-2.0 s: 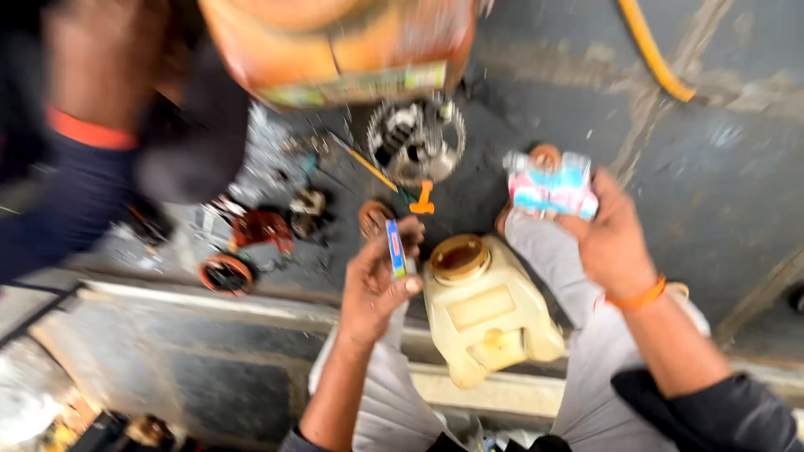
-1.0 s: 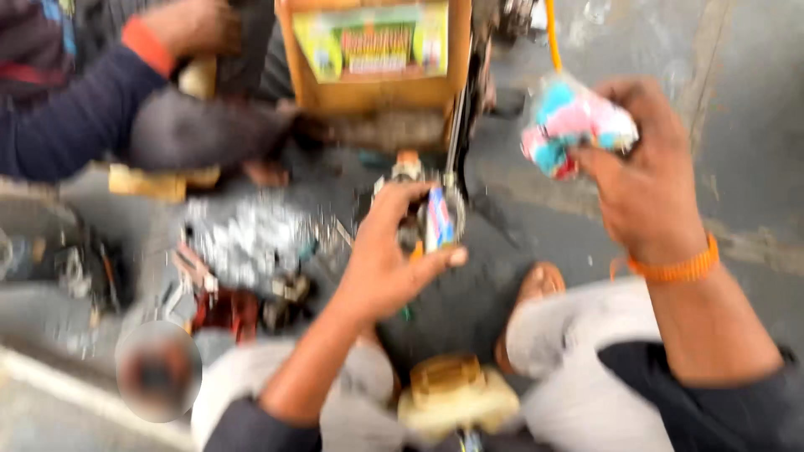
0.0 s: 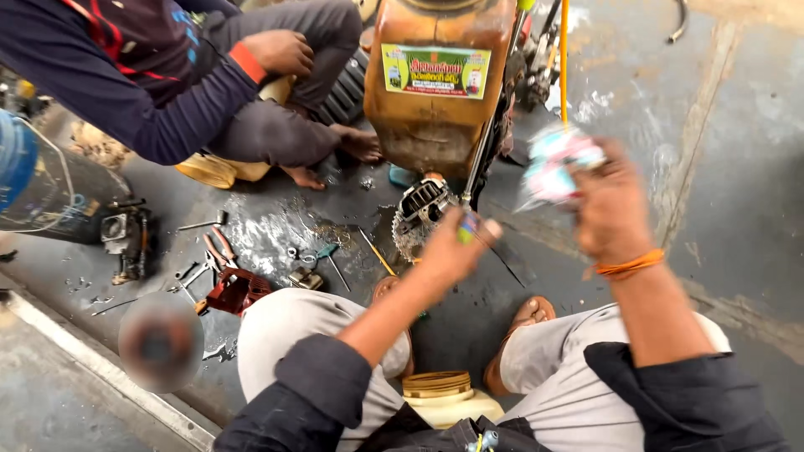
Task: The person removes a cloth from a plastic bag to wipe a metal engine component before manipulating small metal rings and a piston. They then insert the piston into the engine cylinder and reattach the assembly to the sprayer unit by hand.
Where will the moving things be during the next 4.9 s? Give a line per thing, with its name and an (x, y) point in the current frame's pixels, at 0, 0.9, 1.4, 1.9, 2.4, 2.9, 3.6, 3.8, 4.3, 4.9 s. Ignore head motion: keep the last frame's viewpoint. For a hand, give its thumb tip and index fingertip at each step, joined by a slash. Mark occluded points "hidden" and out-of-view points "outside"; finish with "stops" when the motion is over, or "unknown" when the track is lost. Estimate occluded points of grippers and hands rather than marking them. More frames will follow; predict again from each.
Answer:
small blue and white box: (467, 227) (497, 296) stops
clear plastic bag of colourful cloth: (557, 166) (504, 182) (458, 209) (444, 223) (462, 232) (440, 210) (422, 200) (424, 200) (468, 208) (450, 229)
left hand: (499, 229)/(477, 227) (475, 150)/(498, 154) (446, 175)/(462, 192) (448, 217)/(443, 203) (451, 232)/(450, 221) (421, 200)/(429, 199) (436, 215)/(425, 181) (431, 217)/(423, 180) (473, 238)/(462, 212) (458, 247)/(439, 207)
right hand: (567, 162)/(573, 143) (520, 181)/(525, 149) (528, 170)/(506, 128) (457, 205)/(455, 200) (540, 145)/(551, 146) (467, 207)/(464, 176) (451, 220)/(449, 210) (454, 212)/(452, 196) (514, 168)/(498, 177) (462, 230)/(451, 205)

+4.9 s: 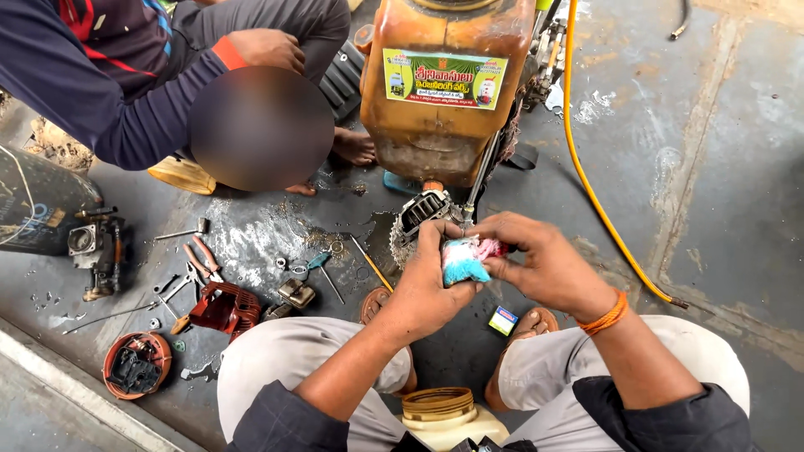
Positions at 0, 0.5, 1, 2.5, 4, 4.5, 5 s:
clear plastic bag of colourful cloth: (469, 260) (481, 235) (470, 245) (461, 254) hidden hidden (372, 145)
left hand: (478, 280)/(454, 234) (473, 261)/(453, 224) (471, 260)/(454, 225) (461, 249)/(444, 223) unknown
right hand: (483, 262)/(471, 234) (539, 199)/(526, 195) (519, 213)/(522, 196) (538, 237)/(500, 220) unknown

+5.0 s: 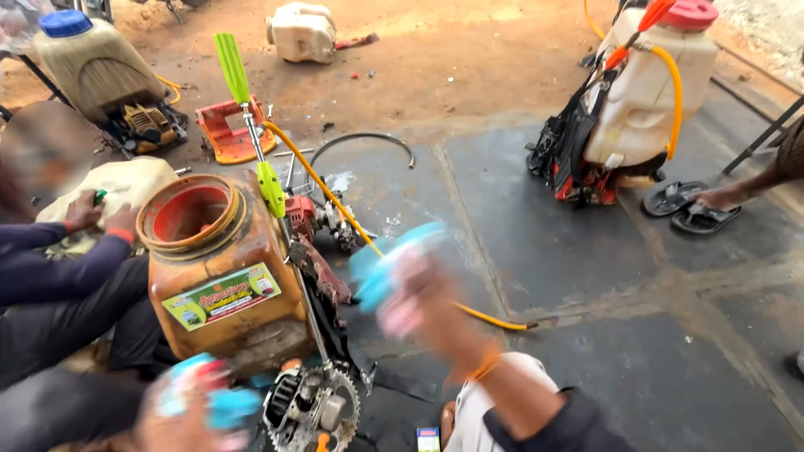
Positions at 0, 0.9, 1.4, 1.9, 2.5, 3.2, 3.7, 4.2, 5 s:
clear plastic bag of colourful cloth: (207, 395) (429, 384) stops
blue and pink cloth piece: (396, 279) (406, 337) (344, 395) (230, 430) (348, 416) hidden hidden (297, 399) (293, 428)
metal engine block with toothed rim: (313, 408) (313, 408) (313, 408) (313, 408) (313, 408) (307, 425) (295, 418) (286, 412) (303, 424)
left hand: (241, 437)/(229, 419) (364, 321)/(400, 317) (249, 418)/(328, 361) (240, 435)/(249, 407) (353, 425)/(378, 418) (254, 414)/(280, 394) unknown
right hand: (413, 266)/(397, 277) (422, 313)/(425, 334) (327, 368)/(346, 372) outside/(227, 433) (335, 351)/(305, 349) (320, 397)/(303, 383) (325, 400)/(315, 394) (297, 412)/(311, 398) (297, 429)/(308, 407)

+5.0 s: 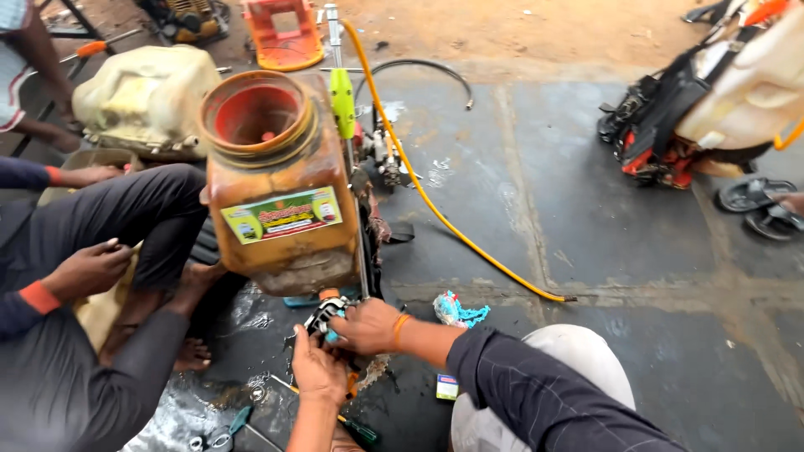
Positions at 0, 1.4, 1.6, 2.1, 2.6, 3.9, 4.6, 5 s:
blue and pink cloth piece: (333, 334) (386, 337) (391, 345) (376, 349) (390, 351) (390, 366) (389, 356) (388, 351)
metal engine block with toothed rim: (339, 333) (345, 364) (345, 364) (348, 361) (349, 357) (354, 355) (357, 330) (348, 348)
slim silver metal tool: hidden (355, 325) (344, 329) (343, 327) (352, 325) (355, 324) (360, 308) (343, 312)
left hand: (296, 327)/(330, 321) (347, 323)/(352, 329) (334, 321)/(333, 323) (324, 312)/(317, 311) (334, 309)/(327, 310) (340, 311)/(333, 312) (345, 297)/(336, 291) (317, 295)/(312, 298)
right hand: (337, 336)/(348, 318) (366, 318)/(368, 320) (368, 339)/(368, 335) (360, 343)/(368, 340) (371, 337)/(376, 339) (371, 339)/(379, 341) (382, 320)/(385, 330) (369, 329)/(375, 340)

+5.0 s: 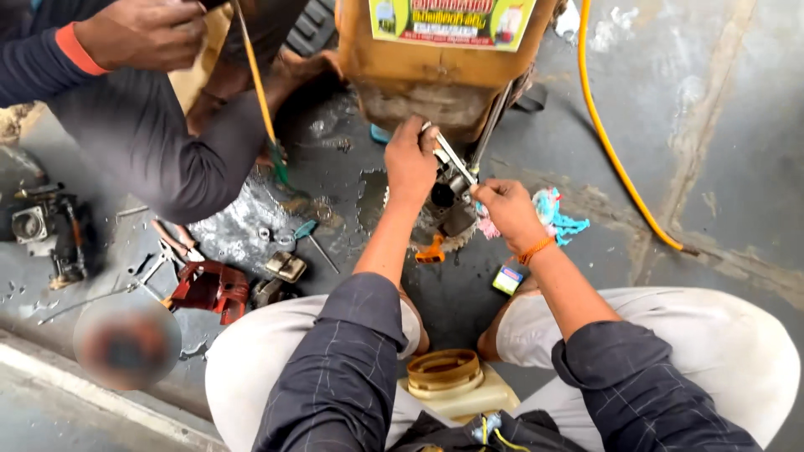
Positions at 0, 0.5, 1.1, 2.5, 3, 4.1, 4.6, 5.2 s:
blue and pink cloth piece: (485, 221) (482, 218) (521, 184) hidden hidden (448, 202) (495, 200) (473, 199)
metal engine block with toothed rim: (446, 201) (448, 204) (439, 217) (430, 198) (428, 191) (436, 219) (436, 219) (436, 202)
slim silver metal tool: (454, 158) (460, 167) (474, 142) hidden hidden hidden hidden hidden
left hand: (432, 126)/(425, 127) (451, 146)/(443, 143) (444, 127)/(427, 113) (398, 213)/(397, 213) (411, 224)/(404, 229) (387, 178)/(387, 177) (425, 220)/(439, 211) (414, 143)/(396, 134)
right hand: (474, 189)/(474, 203) (473, 185)/(473, 192) (510, 165)/(509, 157) (440, 242)/(433, 227) (435, 235)/(426, 215) (455, 177)/(437, 164) (494, 177)/(501, 166) (483, 206)/(473, 187)

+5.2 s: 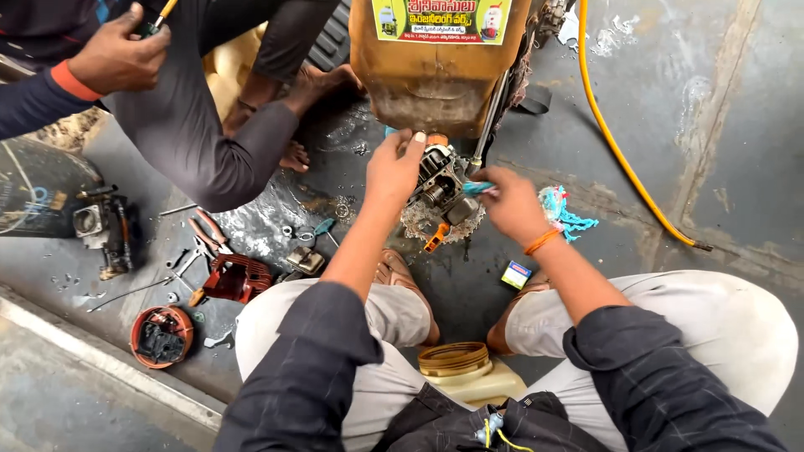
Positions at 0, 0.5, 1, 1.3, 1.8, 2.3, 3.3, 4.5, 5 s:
blue and pink cloth piece: (477, 188) (461, 195) (464, 197) (463, 194) (486, 177) (454, 187) (505, 164) (678, 196) (639, 191)
left hand: (421, 137)/(407, 132) (434, 152)/(427, 144) (435, 149)/(435, 144) (436, 151)/(435, 148) (436, 150)/(437, 146) (440, 151)/(438, 146) (467, 119)/(518, 121) (306, 231)/(326, 198) (461, 211)/(445, 186)
right hand: (486, 195)/(477, 178) (471, 203)/(453, 195) (475, 202)/(458, 192) (475, 203)/(458, 193) (487, 183)/(484, 172) (469, 203)/(453, 184) (500, 195)/(482, 170) (646, 200)/(662, 187) (628, 213)/(630, 184)

